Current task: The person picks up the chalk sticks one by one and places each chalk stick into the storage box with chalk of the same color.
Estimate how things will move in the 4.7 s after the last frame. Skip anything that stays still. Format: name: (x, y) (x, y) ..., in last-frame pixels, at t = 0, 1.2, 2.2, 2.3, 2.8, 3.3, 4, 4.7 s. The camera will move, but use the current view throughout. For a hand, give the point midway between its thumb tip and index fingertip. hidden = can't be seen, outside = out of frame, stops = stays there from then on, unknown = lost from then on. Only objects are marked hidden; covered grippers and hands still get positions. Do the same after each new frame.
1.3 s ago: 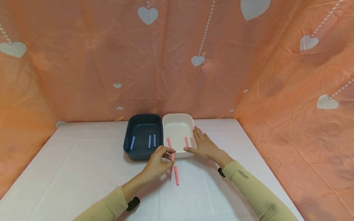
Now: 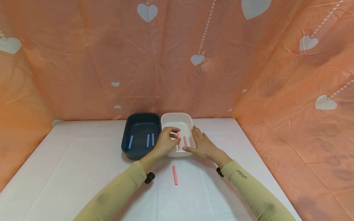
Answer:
left hand: (178, 135) (182, 136) (181, 140) (181, 140) (181, 138) (183, 134) (181, 137) (177, 151)

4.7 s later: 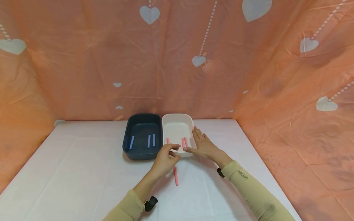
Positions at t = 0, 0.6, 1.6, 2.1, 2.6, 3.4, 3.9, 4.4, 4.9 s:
pink chalk stick: (176, 176) (176, 176) (176, 175) (177, 175) (179, 175) (180, 175) (179, 174) (176, 161) (176, 145)
left hand: (178, 152) (175, 166) (174, 174) (176, 174) (178, 173) (180, 171) (179, 167) (175, 155) (174, 139)

